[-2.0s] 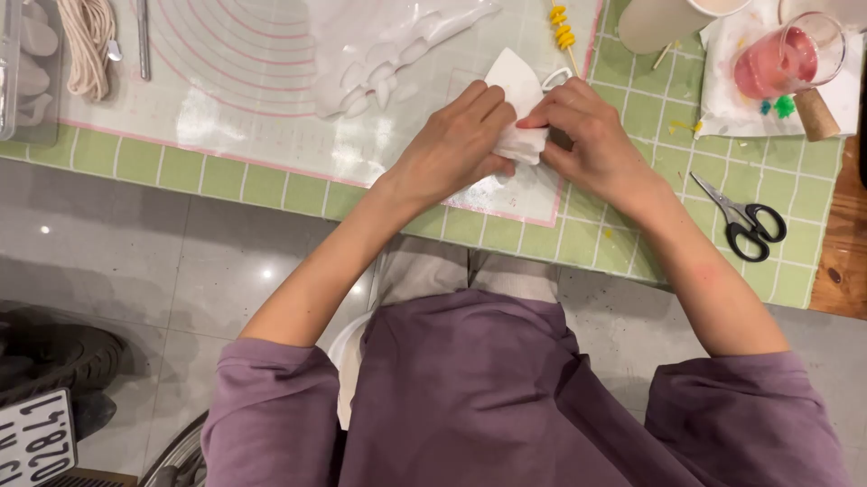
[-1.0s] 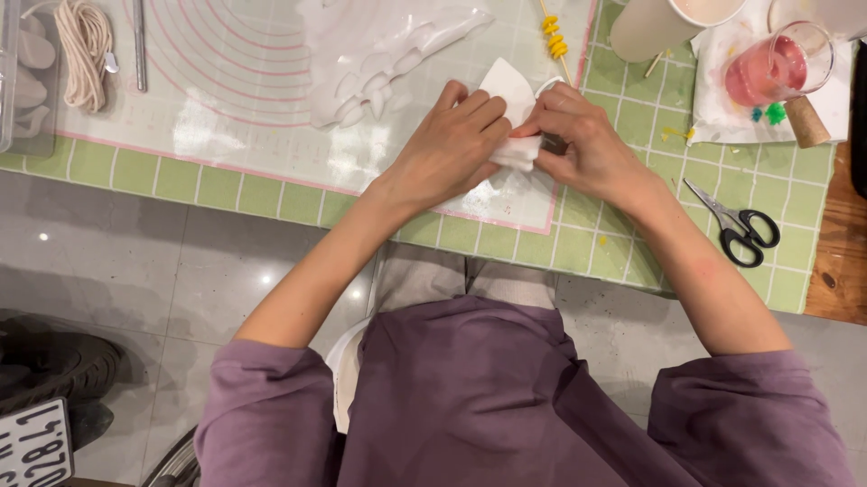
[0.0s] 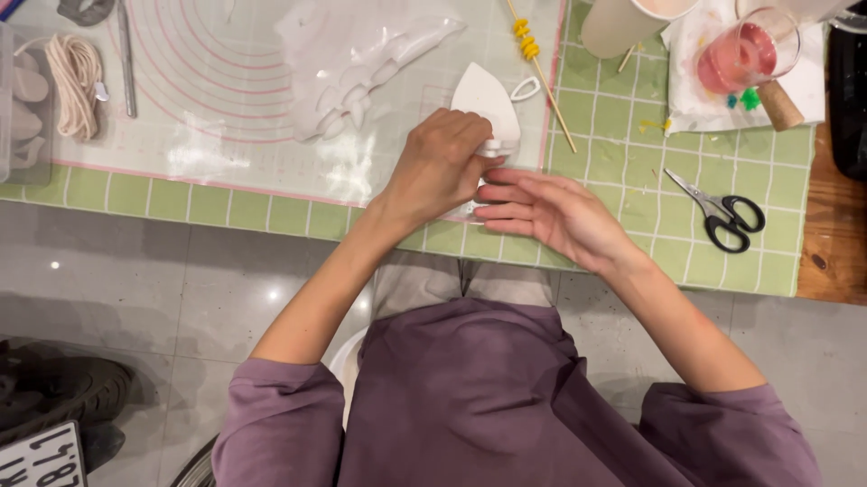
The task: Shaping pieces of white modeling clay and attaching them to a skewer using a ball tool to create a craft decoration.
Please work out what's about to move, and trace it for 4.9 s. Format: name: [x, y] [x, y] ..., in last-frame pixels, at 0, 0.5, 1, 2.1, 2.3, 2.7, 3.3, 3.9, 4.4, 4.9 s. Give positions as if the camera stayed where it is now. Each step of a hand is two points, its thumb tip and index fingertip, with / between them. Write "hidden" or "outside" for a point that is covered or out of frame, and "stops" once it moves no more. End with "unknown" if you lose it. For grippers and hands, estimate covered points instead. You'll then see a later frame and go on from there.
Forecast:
white leaf-shaped veiner mold, bottom half: hidden hidden [492, 158] [503, 153] [505, 151] [505, 152] [533, 166] stops
ball tool with light blue handle: hidden hidden hidden hidden hidden hidden hidden hidden outside [502, 48]
small white clay petal: hidden hidden hidden hidden hidden hidden hidden [623, 175] [619, 160] [563, 141]
left hand: [485, 155]/[480, 147] [506, 194]/[482, 156] [487, 97]/[481, 104] [476, 167]/[481, 151] [484, 181]/[481, 159] [480, 178]/[470, 172] [513, 154]/[518, 150] [520, 112]/[518, 103] [473, 40]/[479, 37] unknown
right hand: [527, 177]/[489, 175] [536, 154]/[499, 172] [512, 183]/[486, 171] [503, 192]/[488, 174] [503, 187]/[497, 179] [500, 190]/[488, 181] [659, 106]/[573, 84] [711, 112]/[624, 78] [692, 79]/[608, 69] [610, 54]/[515, 71]

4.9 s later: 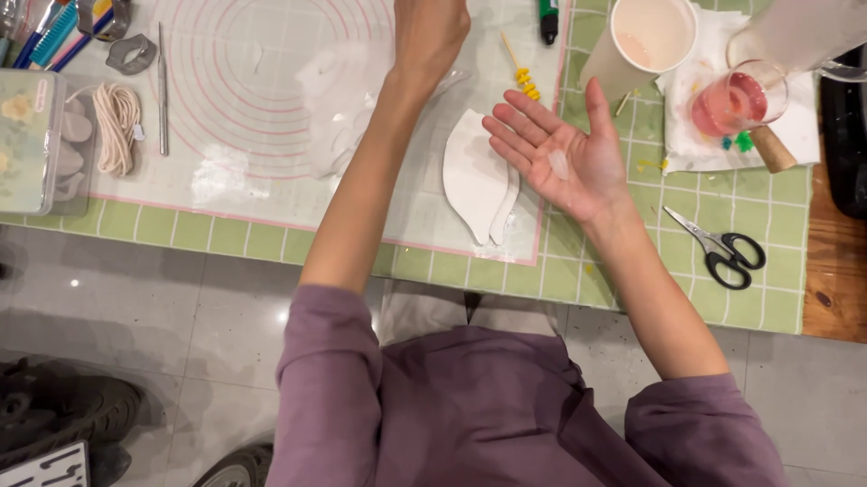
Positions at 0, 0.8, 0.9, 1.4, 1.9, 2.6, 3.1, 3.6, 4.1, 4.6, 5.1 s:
ball tool with light blue handle: [497, 75] [525, 170] [526, 169] [536, 181] [536, 183] [533, 176] [545, 201] [496, 166] [505, 167] [486, 48] [507, 61]
small white clay petal: [558, 164] [563, 166] [564, 165] [571, 156] [573, 173] [573, 168] [580, 174] [543, 128] [541, 134] [545, 124] [545, 126]
right hand: [600, 80]/[510, 98] [633, 89]/[532, 88] [633, 89]/[535, 87] [645, 87]/[560, 70] [656, 88]/[569, 69] [671, 92]/[564, 70] [677, 88]/[590, 59] [562, 123]/[523, 112] [558, 118]/[526, 118] [559, 119]/[548, 114] [553, 122]/[548, 116]

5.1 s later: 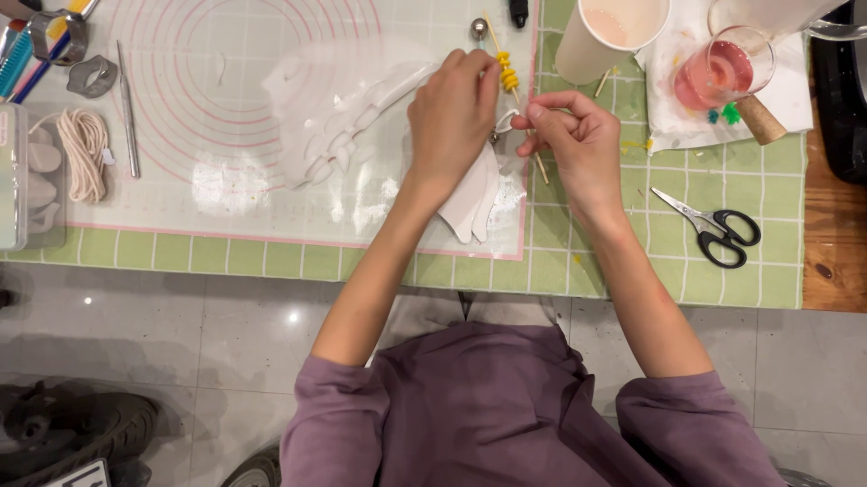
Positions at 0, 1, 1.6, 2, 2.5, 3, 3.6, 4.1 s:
ball tool with light blue handle: [482, 49] [482, 74] stops
small white clay petal: [528, 114] [490, 127] [489, 134] [479, 130] [482, 133] [478, 132] [472, 136] [464, 144]
left hand: [499, 72]/[493, 75] [493, 138]/[498, 108] [492, 142]/[498, 123] [483, 138]/[488, 119] [488, 139]/[494, 123] [485, 138]/[491, 122] [477, 122]/[480, 120] [465, 134]/[469, 133]
right hand: [536, 109]/[531, 103] [516, 130]/[505, 125] [516, 133]/[507, 127] [502, 146]/[503, 119] [501, 145]/[500, 128] [498, 143]/[497, 128] [497, 140]/[497, 122] [500, 144]/[487, 153]

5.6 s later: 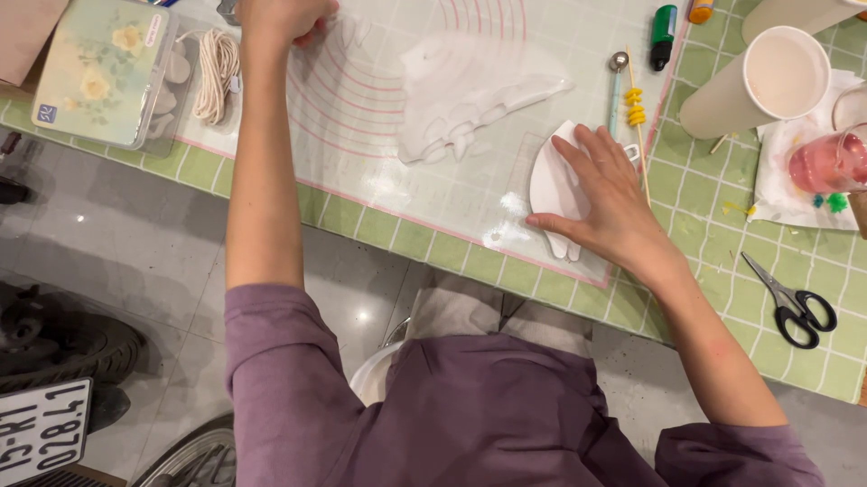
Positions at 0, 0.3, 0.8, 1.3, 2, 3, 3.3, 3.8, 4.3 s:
white leaf-shaped veiner mold, top half: [557, 184] [556, 184] [562, 172] [575, 172] [613, 128] [585, 150] [579, 157] [576, 164] [579, 167]
small white clay petal: hidden hidden hidden [484, 151] hidden [573, 203] hidden hidden hidden
left hand: [336, 8]/[326, 27] [432, 83]/[438, 76] [459, 151]/[459, 122] [489, 157]/[481, 146] [567, 201]/[565, 197] [537, 219]/[528, 203] [510, 193]/[508, 189] [539, 168]/[540, 133] [541, 161]/[544, 132]
right hand: [532, 226]/[558, 140] [534, 220]/[557, 138] [542, 252]/[560, 165] [579, 218]/[580, 200] [664, 119]/[646, 121] [627, 175]/[618, 173] [598, 206]/[596, 192] [589, 221]/[591, 204] [572, 241]/[579, 218]

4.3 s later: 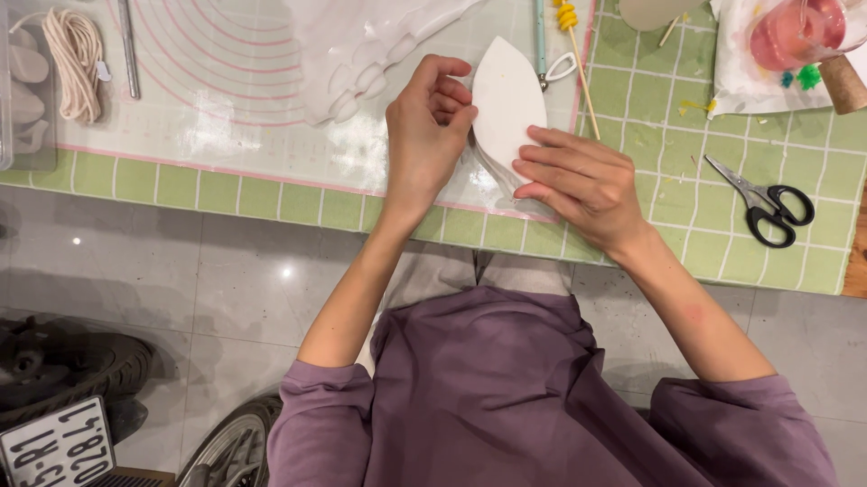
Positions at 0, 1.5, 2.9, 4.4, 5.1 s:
left hand: [472, 108]/[466, 74] [495, 175]/[504, 164] [509, 211]/[507, 173] [507, 193]/[503, 150] [491, 175]/[502, 150]
right hand: [519, 191]/[520, 165] [526, 217]/[522, 172] [529, 183]/[527, 165] [526, 168]/[518, 149] [531, 162]/[520, 144]

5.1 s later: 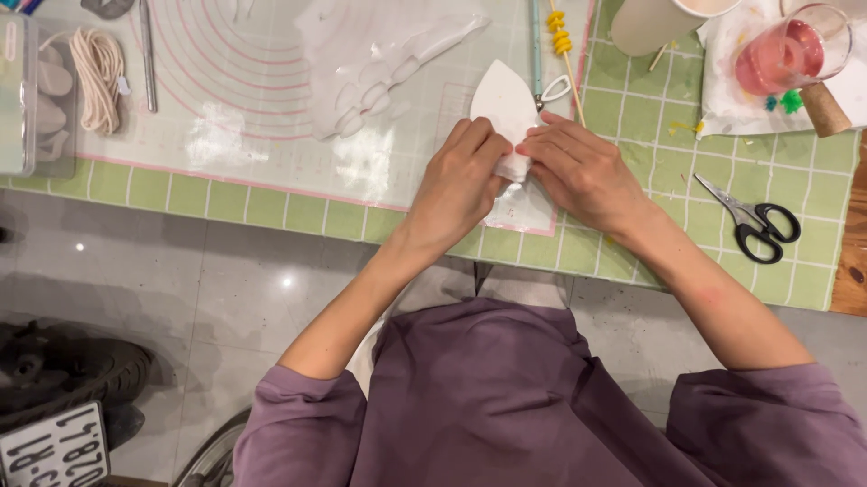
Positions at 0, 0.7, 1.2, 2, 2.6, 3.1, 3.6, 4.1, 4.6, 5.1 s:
white leaf-shaped veiner mold, bottom half: [511, 180] [515, 174] [515, 169] [514, 170] [516, 169] [513, 181] [510, 193] [503, 186] [535, 142] [534, 144]
left hand: [495, 177]/[507, 152] [495, 172]/[499, 157] [495, 168]/[504, 150] [496, 171]/[501, 152] [498, 171]/[502, 152] [523, 180]/[509, 163] [519, 165]/[510, 155] [482, 148]/[513, 134] [520, 185]/[508, 165] [507, 178]/[503, 166]
right hand: [534, 166]/[524, 147] [537, 163]/[522, 141] [542, 151]/[525, 137] [539, 151]/[522, 141] [539, 159]/[527, 149] [526, 178]/[528, 156] [528, 194]/[521, 193] [530, 188]/[521, 185] stops

